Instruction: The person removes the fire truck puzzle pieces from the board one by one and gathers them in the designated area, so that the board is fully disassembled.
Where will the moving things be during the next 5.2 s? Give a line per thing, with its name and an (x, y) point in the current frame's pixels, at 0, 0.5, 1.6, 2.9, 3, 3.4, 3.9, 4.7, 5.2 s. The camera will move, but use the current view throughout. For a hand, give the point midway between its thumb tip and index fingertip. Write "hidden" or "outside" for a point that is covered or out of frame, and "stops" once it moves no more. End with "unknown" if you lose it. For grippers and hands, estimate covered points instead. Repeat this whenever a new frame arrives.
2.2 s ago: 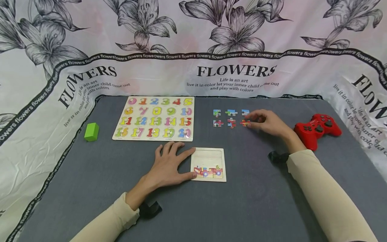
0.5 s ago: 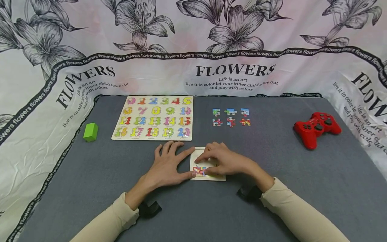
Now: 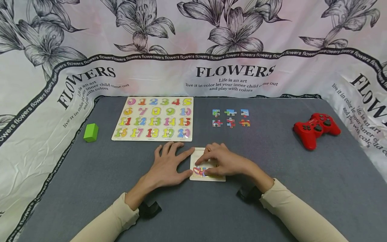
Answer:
red and white striped jigsaw piece: (198, 171) (198, 172) (198, 171) (200, 166) (203, 160) (214, 141) (216, 138) (217, 137) (217, 134)
right hand: (203, 170) (204, 169) (204, 169) (203, 160) (206, 155) (218, 138) (220, 134) (221, 139) (221, 135)

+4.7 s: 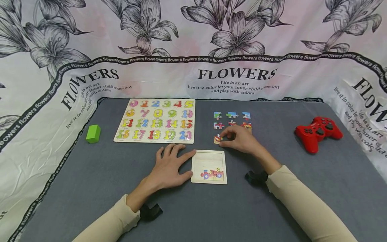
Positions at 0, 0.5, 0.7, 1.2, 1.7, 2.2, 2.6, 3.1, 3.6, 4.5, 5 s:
right hand: (223, 141) (223, 137) (223, 137) (224, 136) (223, 147) (215, 167) (214, 172) (215, 174) stops

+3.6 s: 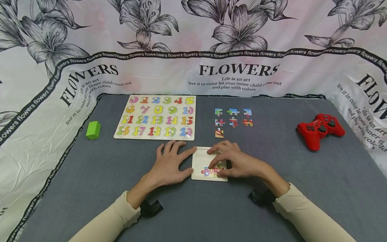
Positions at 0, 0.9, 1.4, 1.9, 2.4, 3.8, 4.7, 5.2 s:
red jigsaw piece with wheel and side tabs: (208, 172) (208, 172) (208, 172) (208, 172) (208, 173) (233, 136) stops
right hand: (216, 172) (217, 171) (217, 171) (214, 171) (213, 170) (237, 133) stops

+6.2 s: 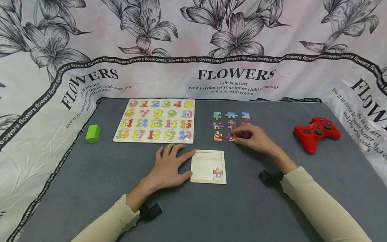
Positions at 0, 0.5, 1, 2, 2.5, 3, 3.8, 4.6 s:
red and yellow corner jigsaw piece with wheel: (218, 174) (218, 174) (218, 174) (218, 173) (218, 173) (229, 155) (248, 138) (247, 137)
right hand: (235, 137) (229, 147) (218, 171) (218, 178) (218, 177) (229, 158) (248, 138) (247, 137)

